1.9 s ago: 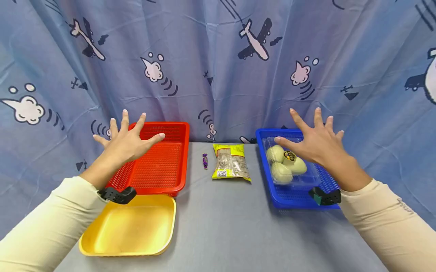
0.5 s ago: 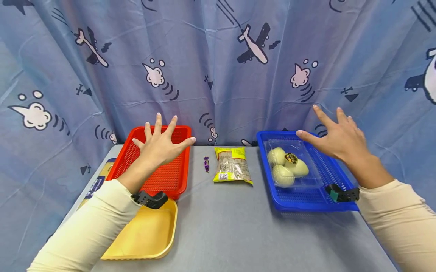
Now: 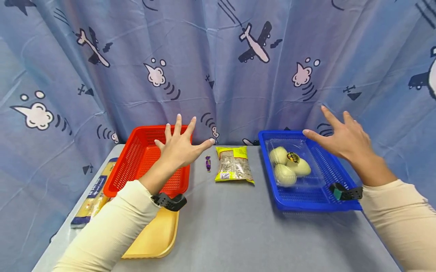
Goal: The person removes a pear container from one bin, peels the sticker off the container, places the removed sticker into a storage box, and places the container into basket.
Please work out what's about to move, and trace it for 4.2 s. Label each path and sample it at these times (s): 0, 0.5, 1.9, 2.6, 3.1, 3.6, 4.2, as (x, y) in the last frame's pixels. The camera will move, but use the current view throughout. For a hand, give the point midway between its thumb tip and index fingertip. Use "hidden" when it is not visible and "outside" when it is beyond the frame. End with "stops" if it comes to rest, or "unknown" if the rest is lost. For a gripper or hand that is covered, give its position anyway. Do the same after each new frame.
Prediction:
right hand: (323, 118) (327, 121) (327, 132) (328, 139) (326, 143) (322, 143) (319, 148)

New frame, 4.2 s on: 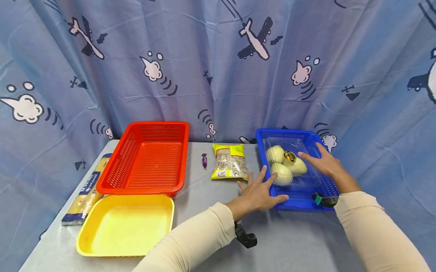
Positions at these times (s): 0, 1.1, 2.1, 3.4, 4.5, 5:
clear plastic container of pears: (292, 162) (292, 162) (290, 161) (303, 156) (304, 151) (302, 148)
round black and yellow sticker: (290, 156) (290, 156) (290, 156) (304, 148) (307, 141) (303, 138)

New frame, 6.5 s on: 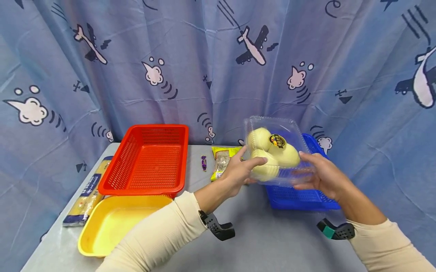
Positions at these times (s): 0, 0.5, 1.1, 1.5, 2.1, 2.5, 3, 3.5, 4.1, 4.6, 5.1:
clear plastic container of pears: (277, 151) (266, 155) (251, 165) (243, 172) (234, 184) (227, 191) (221, 196) (219, 200) stops
round black and yellow sticker: (278, 141) (267, 145) (252, 155) (243, 163) (233, 176) (227, 183) (221, 189) (219, 192) stops
left hand: (264, 151) (252, 156) (235, 166) (227, 176) (219, 190) (213, 197) (206, 203) (205, 207) stops
right hand: (307, 155) (297, 161) (282, 173) (273, 181) (262, 193) (255, 200) (248, 205) (245, 209) (243, 209) (249, 195) (237, 182)

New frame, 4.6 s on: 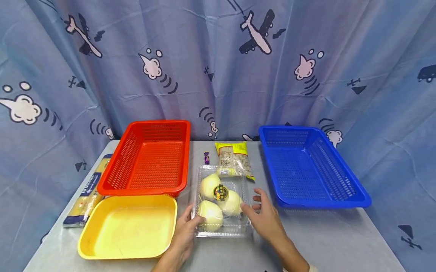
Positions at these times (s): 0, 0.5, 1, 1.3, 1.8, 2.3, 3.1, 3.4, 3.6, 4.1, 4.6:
round black and yellow sticker: (221, 193) (221, 193) (221, 193) (221, 193) (220, 194) (219, 194) (222, 195) (224, 192) (223, 188) (222, 184) (222, 184)
right hand: (254, 195) (242, 182) (231, 179) (228, 181) (224, 184) (222, 186) (229, 188) (233, 187) (234, 185) stops

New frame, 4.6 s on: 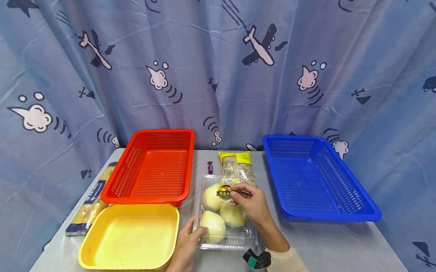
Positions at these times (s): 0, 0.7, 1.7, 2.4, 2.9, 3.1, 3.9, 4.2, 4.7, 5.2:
left hand: (212, 220) (204, 214) (179, 204) (157, 203) (142, 204) (136, 205) (117, 211) (113, 216) (112, 223) (113, 229)

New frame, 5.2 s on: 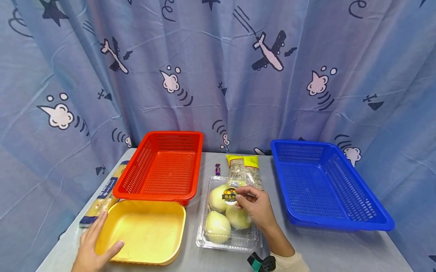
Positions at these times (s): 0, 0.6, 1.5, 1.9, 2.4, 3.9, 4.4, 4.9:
round black and yellow sticker: (230, 196) (230, 195) (230, 195) (230, 195) (230, 195) (206, 194) (184, 198) (169, 203)
left hand: (123, 223) (120, 229) (121, 233) stops
right hand: (243, 194) (242, 194) (242, 194) (242, 194) (242, 193) (218, 192) (197, 195) (182, 199)

